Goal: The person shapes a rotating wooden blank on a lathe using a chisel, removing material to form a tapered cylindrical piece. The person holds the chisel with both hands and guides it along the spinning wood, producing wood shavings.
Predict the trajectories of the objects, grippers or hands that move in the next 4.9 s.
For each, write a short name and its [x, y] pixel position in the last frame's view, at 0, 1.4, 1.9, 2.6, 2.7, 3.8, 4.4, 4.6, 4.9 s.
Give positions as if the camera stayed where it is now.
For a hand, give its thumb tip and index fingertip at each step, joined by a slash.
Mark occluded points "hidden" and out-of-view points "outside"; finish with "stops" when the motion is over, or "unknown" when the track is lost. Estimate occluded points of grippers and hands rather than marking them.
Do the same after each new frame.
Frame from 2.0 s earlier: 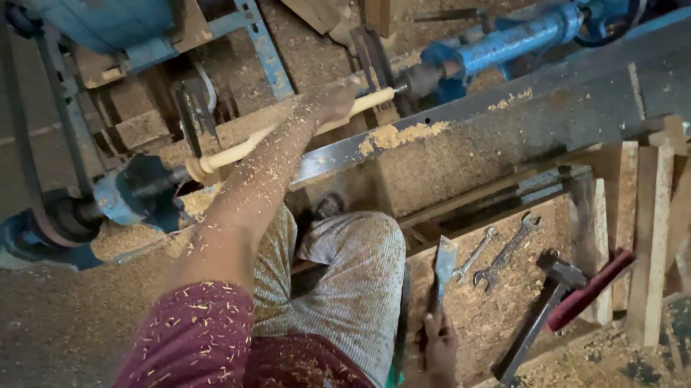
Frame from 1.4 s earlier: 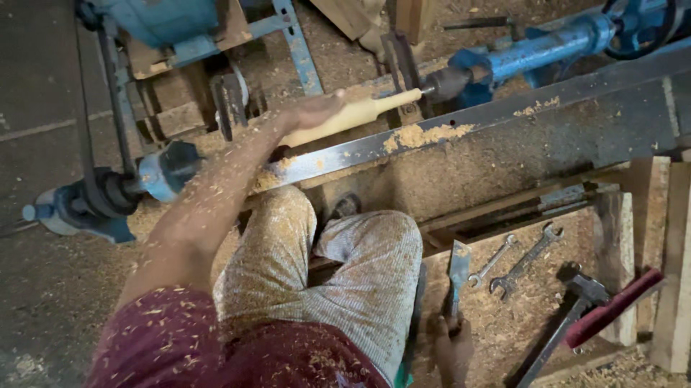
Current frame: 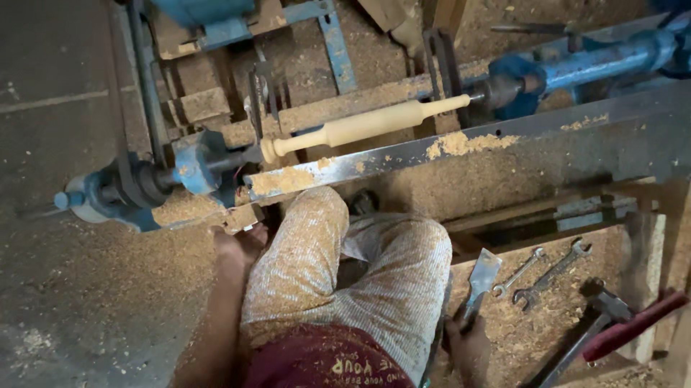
wide flat metal chisel: [473, 300] [462, 321] [465, 321] [465, 326] [466, 325] [474, 301] [477, 295] [474, 295] [473, 301]
left hand: [214, 222]/[254, 218] [388, 139]/[373, 125] [377, 132]/[378, 115] [355, 156]/[338, 151] [357, 157]/[334, 135] [218, 221]/[265, 218] [225, 216]/[263, 219] [254, 193]/[256, 190] [378, 117]/[360, 117]
right hand: [447, 320]/[464, 325] [435, 342]/[458, 342] [439, 346]/[455, 345] [438, 348]/[456, 347] [437, 347]/[458, 345] [452, 317]/[463, 318] [454, 313]/[466, 315] [452, 315]/[465, 318] [451, 319]/[462, 319]

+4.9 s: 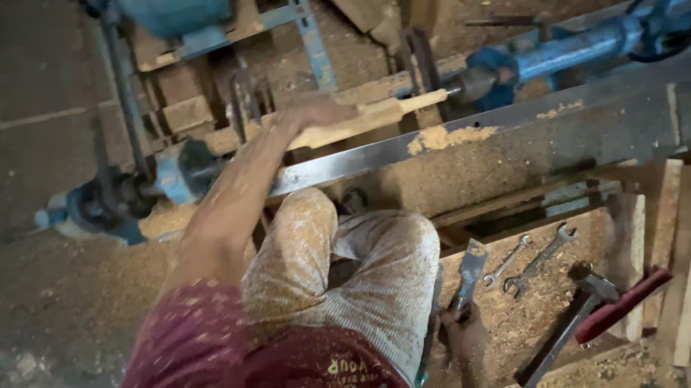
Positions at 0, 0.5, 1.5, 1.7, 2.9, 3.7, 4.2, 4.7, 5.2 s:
wide flat metal chisel: [464, 291] [474, 290] [340, 205] [340, 203] [344, 202] [351, 200] [355, 200] stops
left hand: [355, 111]/[338, 111] [404, 168]/[381, 147] [318, 190]/[335, 168] [317, 189]/[335, 165] [321, 185]/[341, 162] [331, 184]/[350, 158] [332, 185]/[352, 159] [335, 186]/[354, 160] [339, 184]/[355, 158]
right hand: [442, 310]/[453, 309] [460, 304]/[463, 303] [340, 239]/[348, 218] [340, 236]/[347, 214] [342, 234]/[348, 214] [348, 230]/[356, 211] [351, 228]/[359, 206] [353, 230]/[361, 210] [356, 229]/[364, 209]

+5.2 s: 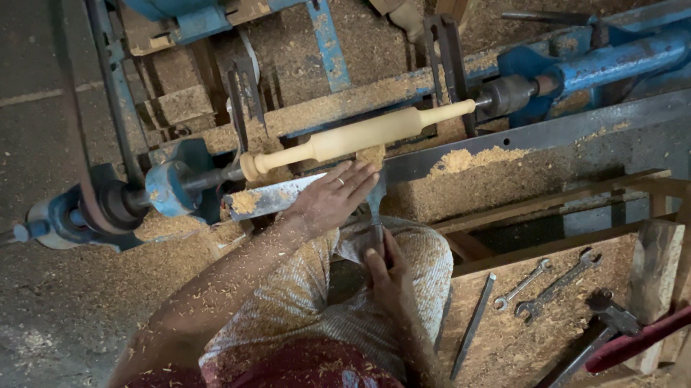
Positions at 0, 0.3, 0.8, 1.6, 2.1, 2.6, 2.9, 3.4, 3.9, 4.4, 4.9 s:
wide flat metal chisel: [376, 219] [376, 219] [379, 217] [385, 218] [389, 216] [393, 214] [395, 214] [397, 214] [397, 213] [400, 212] [403, 210]
left hand: [355, 200]/[372, 172] [355, 199]/[376, 172] [357, 198]/[378, 171] [361, 200]/[386, 173] [366, 200]/[389, 172] [374, 195]/[394, 169] [376, 193]/[395, 166] [377, 195]/[397, 167] [379, 194]/[399, 167] [382, 190]/[401, 166] [385, 190]/[404, 163]
right hand: [372, 251]/[380, 226] [375, 251]/[382, 225] [376, 251]/[383, 225] [381, 251]/[389, 224] [385, 249]/[391, 224] [390, 247]/[396, 221] [392, 247]/[397, 222] [393, 246]/[401, 220] [394, 246]/[403, 221] stops

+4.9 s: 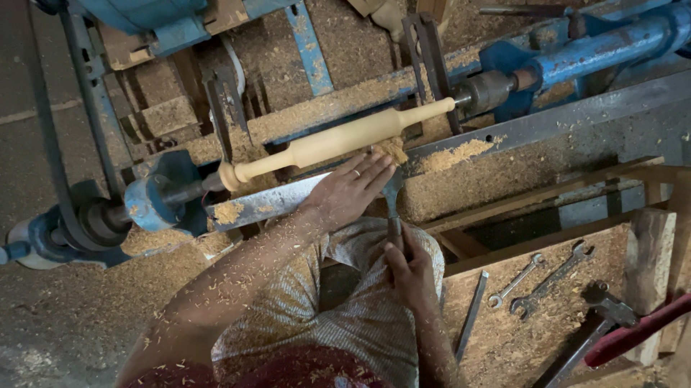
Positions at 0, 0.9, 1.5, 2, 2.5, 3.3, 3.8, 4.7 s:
wide flat metal chisel: [393, 212] [398, 210] [427, 216] [440, 205] [443, 191] [437, 195] [429, 198] [410, 201]
left hand: [374, 193]/[391, 165] [382, 192]/[399, 163] [386, 122]/[369, 128] [410, 107]/[389, 119] [423, 187]/[419, 160] [414, 187]/[411, 162] [405, 188]/[405, 163] [389, 192]/[386, 169]
right hand: [390, 246]/[395, 221] [395, 244]/[404, 218] [443, 243]/[425, 253] [445, 231]/[443, 211] [452, 220]/[451, 196] [442, 223]/[442, 198] [436, 225]/[436, 199] [416, 228]/[416, 203]

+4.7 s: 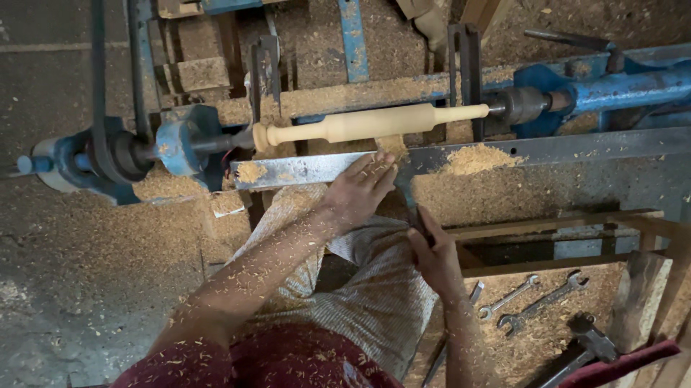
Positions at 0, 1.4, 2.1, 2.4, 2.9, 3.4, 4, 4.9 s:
wide flat metal chisel: [410, 203] [359, 210] [348, 212] [350, 217] [458, 301] [422, 325] [433, 337] [457, 350]
left hand: [392, 190]/[393, 167] [341, 194]/[345, 171] [309, 189]/[319, 165] [284, 156]/[310, 150] [415, 92]/[401, 87] [409, 120]/[403, 85] [258, 210]/[244, 169] [358, 255]/[359, 215]
right hand: [411, 230]/[416, 207] [361, 238]/[373, 214] [344, 239]/[357, 213] [356, 245]/[370, 218] [436, 315]/[445, 304] [404, 342]/[413, 333] [424, 352]/[428, 340] [398, 312]/[426, 307]

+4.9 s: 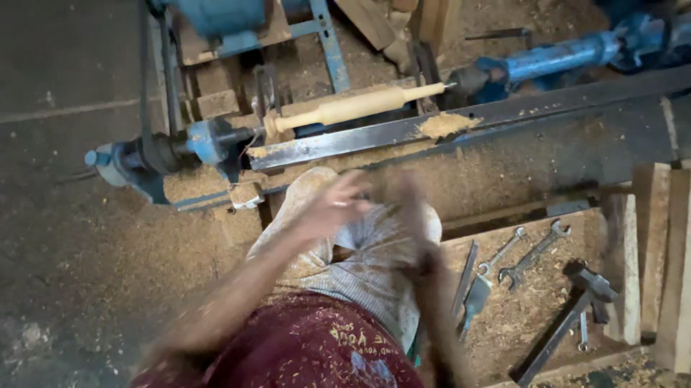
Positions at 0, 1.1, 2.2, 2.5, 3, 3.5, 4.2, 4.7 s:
reddish sandpaper strip: [408, 205] [328, 162] [361, 160] [366, 162] [362, 161] [343, 169] [355, 164] [371, 160]
left hand: [362, 199]/[357, 169] [318, 103]/[315, 113] [377, 98]/[363, 104] [370, 105]/[356, 98] [363, 106]/[353, 95] [333, 117]/[330, 110] [350, 110]/[339, 108] [375, 97]/[374, 91]
right hand: [412, 267]/[437, 258] [336, 138]/[341, 128] [352, 117]/[353, 107] [365, 115]/[367, 107] [375, 118]/[379, 112] [354, 125]/[358, 120] [363, 116]/[365, 111] [374, 111]/[375, 107]

